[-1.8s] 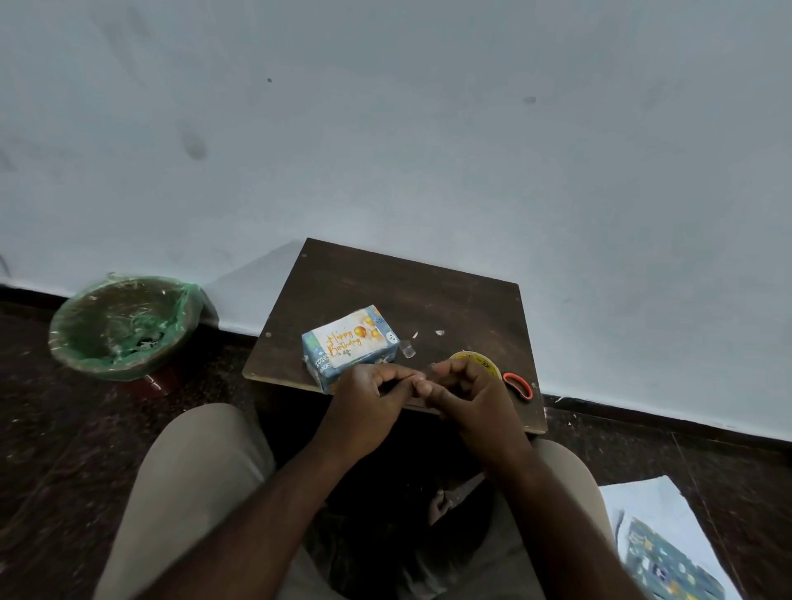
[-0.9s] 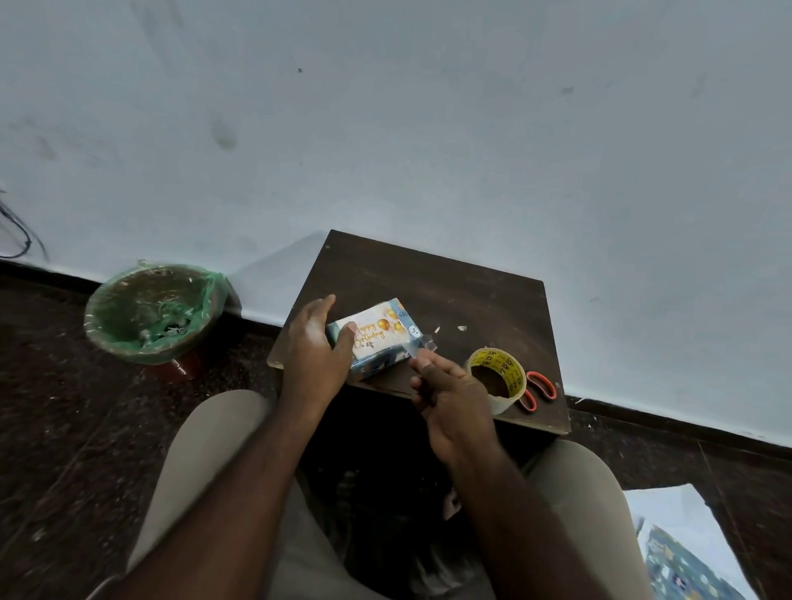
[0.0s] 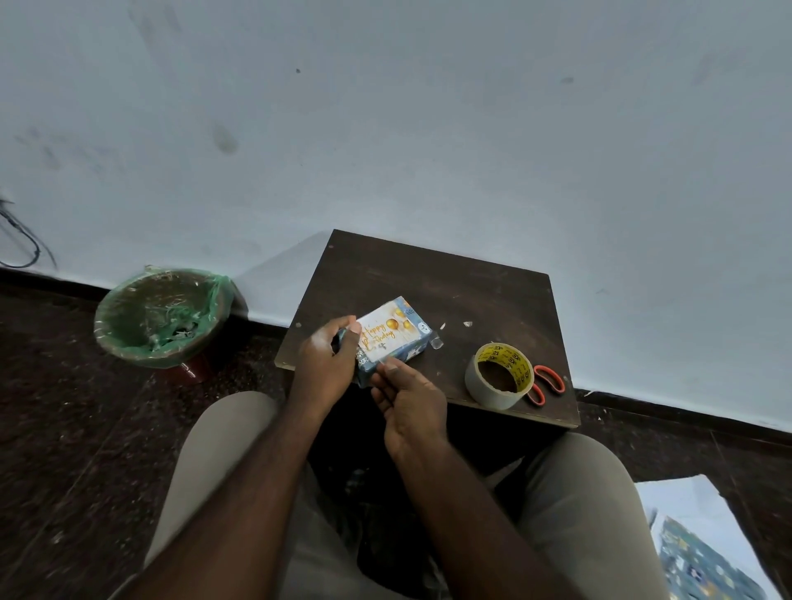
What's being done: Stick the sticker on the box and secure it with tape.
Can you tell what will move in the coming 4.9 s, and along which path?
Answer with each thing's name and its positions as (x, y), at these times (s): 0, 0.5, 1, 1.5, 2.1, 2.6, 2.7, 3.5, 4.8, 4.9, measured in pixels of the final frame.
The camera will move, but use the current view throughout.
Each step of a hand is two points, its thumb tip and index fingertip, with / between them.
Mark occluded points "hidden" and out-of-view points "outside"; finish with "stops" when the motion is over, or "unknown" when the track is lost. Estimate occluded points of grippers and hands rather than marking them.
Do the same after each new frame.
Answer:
left hand: (354, 323)/(351, 317) (366, 333)/(352, 317) (378, 339)/(352, 315) (379, 342)/(352, 315) (378, 348)/(355, 318) (377, 347)/(355, 319) (375, 347)/(355, 319) (385, 348)/(357, 318) (349, 319)/(331, 301) (362, 318)/(354, 303)
right hand: (379, 367)/(377, 360) (382, 370)/(379, 361) (384, 374)/(381, 365) (384, 372)/(382, 361) (382, 375)/(379, 368) (377, 367)/(378, 370) (378, 369)/(377, 370) (381, 367)/(373, 376) (441, 345)/(442, 335) (461, 356)/(469, 323)

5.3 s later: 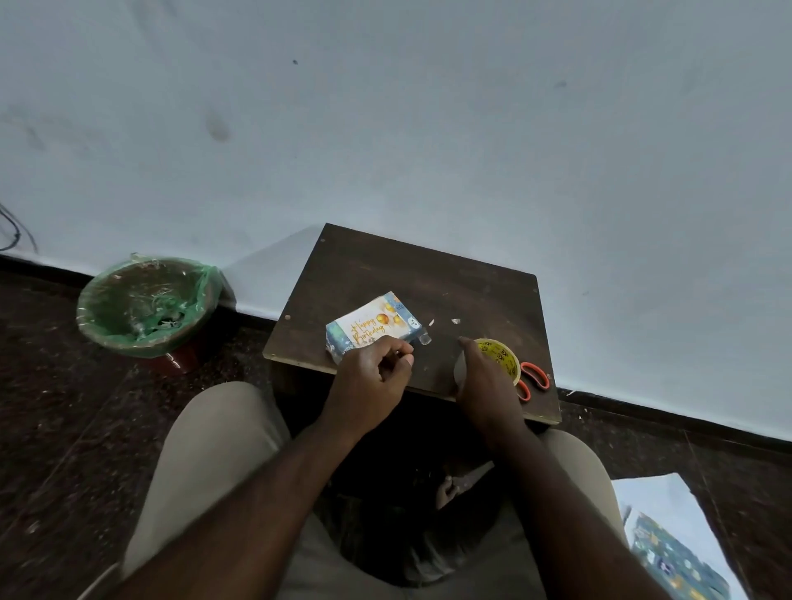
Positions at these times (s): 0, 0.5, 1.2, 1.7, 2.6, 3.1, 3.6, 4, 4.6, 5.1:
tape roll with yellow core: (489, 367) (445, 347) (441, 377) (438, 374) (447, 440) (468, 452) (471, 456) (457, 433) (476, 440) (480, 435)
left hand: (407, 354)/(410, 352) (439, 378)/(443, 360) (428, 388)/(433, 382) (424, 383)/(428, 374) (457, 397)/(447, 397) (470, 401)/(485, 357) (474, 391)/(490, 360) (441, 372)/(442, 341) (453, 384)/(458, 329) (464, 394)/(473, 350)
right hand: (459, 387)/(460, 334) (440, 356)/(447, 322) (440, 361)/(444, 347) (447, 355)/(454, 351) (449, 370)/(456, 354) (459, 382)/(466, 362) (480, 366)/(449, 330) (453, 369)/(452, 373) (461, 375)/(470, 365) (467, 368)/(476, 359)

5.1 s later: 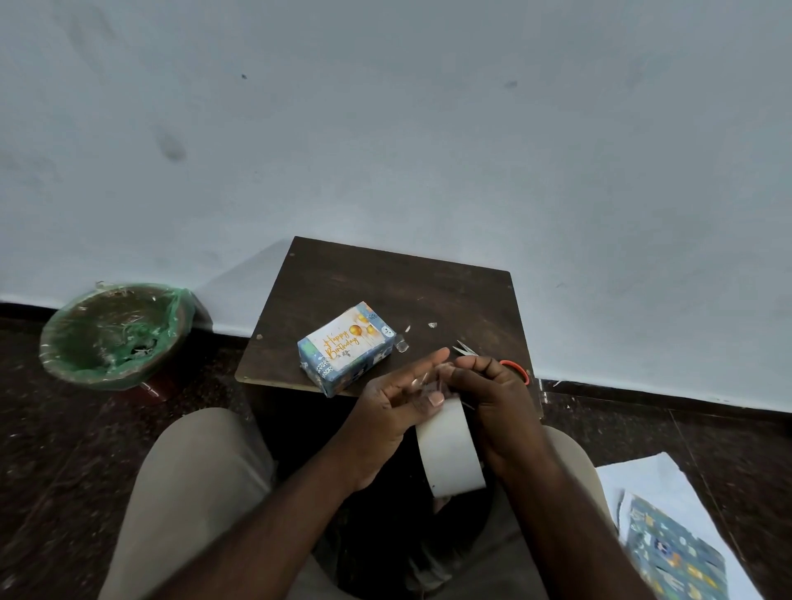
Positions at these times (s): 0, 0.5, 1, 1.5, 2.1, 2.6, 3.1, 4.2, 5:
tape roll with yellow core: (449, 447) (450, 450) (429, 433) (427, 435) (413, 439) (412, 444) (416, 451) (417, 521) (414, 521)
orange and black scissors: (491, 362) (491, 362) (491, 362) (491, 362) (486, 368) (489, 372) (490, 407) (486, 440) (481, 442)
left hand: (438, 402)/(444, 355) (440, 407)/(448, 364) (416, 388)/(425, 353) (410, 383)/(416, 349) (403, 389)/(413, 355) (403, 392)/(414, 359) (409, 396)/(421, 364) (437, 446)/(463, 414) (431, 450)/(457, 420)
right hand: (440, 374)/(449, 364) (441, 379)/(448, 368) (415, 419)/(418, 387) (438, 397)/(428, 379) (491, 387)/(493, 367) (498, 389)/(494, 377) (496, 413)/(471, 398) (502, 445)/(477, 440) (502, 456)/(465, 434)

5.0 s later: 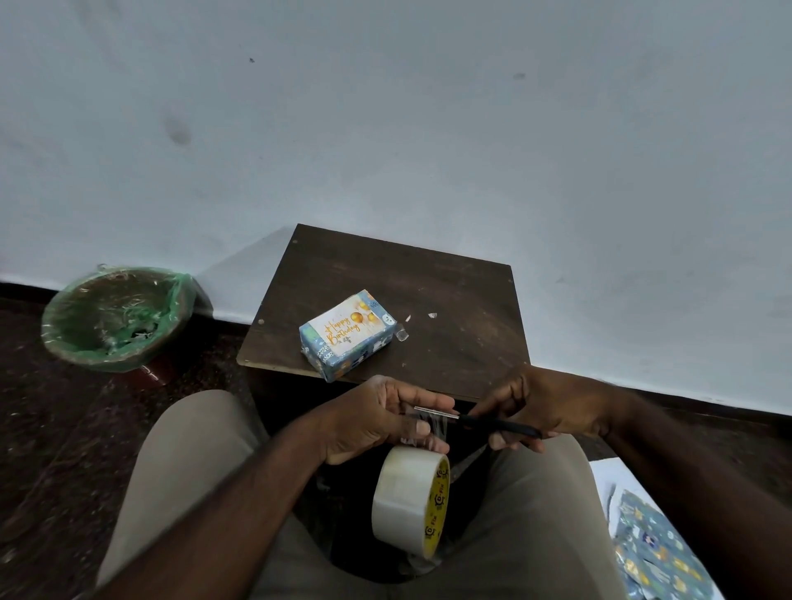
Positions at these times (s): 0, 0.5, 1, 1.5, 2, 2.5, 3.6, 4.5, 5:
tape roll with yellow core: (411, 501) (409, 498) (413, 488) (419, 433) (417, 417) (414, 392) (464, 371) stops
orange and black scissors: (479, 422) (477, 420) (478, 402) (494, 372) (488, 363) (514, 380) stops
small strip of clear tape: hidden hidden (433, 376) (404, 339) (397, 330) (391, 331) (403, 338) (416, 345) (415, 351)
left hand: (429, 433)/(455, 406) (433, 429)/(453, 401) (427, 432)/(446, 390) (410, 385)/(412, 342) (404, 372)/(401, 331) (414, 363)/(395, 329) (387, 321)/(410, 335) (368, 317)/(432, 360) (417, 368)/(418, 336)
right hand: (499, 440)/(462, 420) (490, 436)/(460, 417) (479, 417)/(459, 400) (502, 380)/(512, 383) (475, 365)/(491, 379) (420, 390)/(427, 333) (431, 360)/(448, 336) (423, 348)/(414, 351) (419, 352)/(405, 353)

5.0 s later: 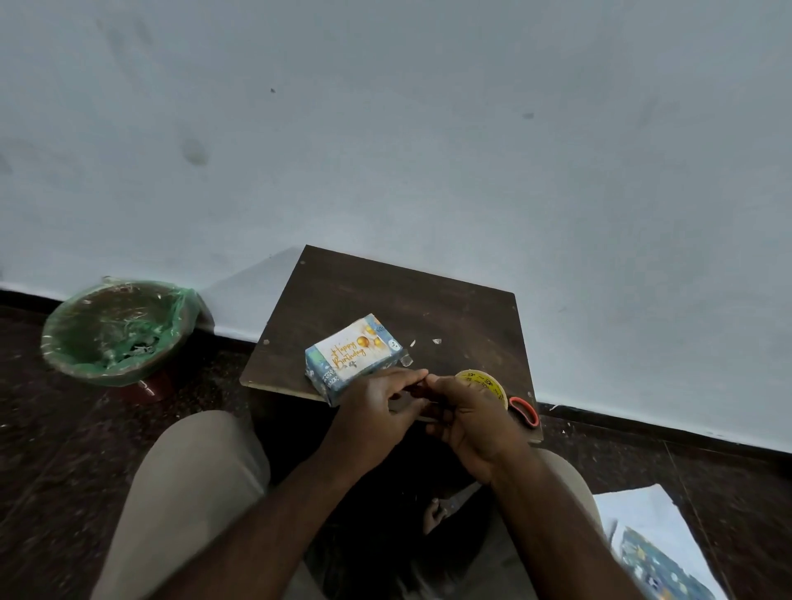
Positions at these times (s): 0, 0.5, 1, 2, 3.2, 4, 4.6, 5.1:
small strip of clear tape: (422, 380) (408, 374) (378, 347) (351, 291) (362, 317) (358, 323) (351, 324) (360, 327)
left hand: (423, 397)/(425, 364) (405, 377)/(412, 372) (378, 364)/(367, 327) (362, 380)/(324, 332) (370, 362)/(356, 345) (368, 365)/(357, 346) (366, 372)/(357, 354) (367, 371)/(357, 348)
right hand: (426, 381)/(411, 382) (416, 381)/(411, 372) (394, 345)/(383, 333) (363, 335)/(354, 286) (369, 315)/(365, 320) (366, 321)/(361, 320) (365, 317)/(358, 324) (366, 322)/(355, 326)

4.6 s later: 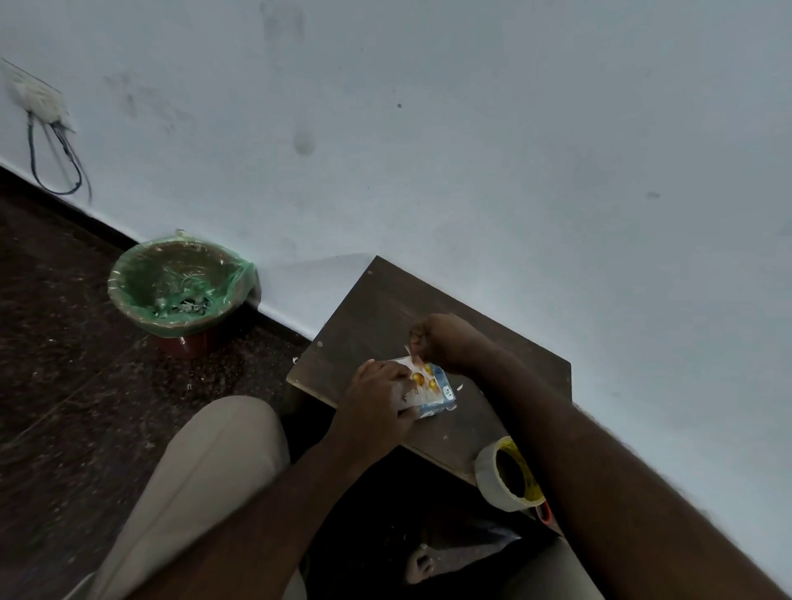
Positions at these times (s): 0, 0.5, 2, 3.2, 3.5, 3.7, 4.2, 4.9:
blue gift box with birthday sticker: (417, 387) (419, 388) (403, 340) (444, 288) stops
left hand: (413, 408)/(407, 386) (414, 407)/(409, 379) (373, 357)/(381, 333) (418, 305)/(419, 270) (419, 319)/(411, 275) (421, 327)/(411, 283) (422, 329)/(412, 306) (438, 412)/(436, 405)
right hand: (425, 349)/(417, 356) (422, 354)/(409, 354) (405, 366)/(413, 328) (447, 306)/(453, 276) (443, 316)/(457, 279) (449, 321)/(463, 282) (470, 323)/(485, 295) (546, 487)/(545, 464)

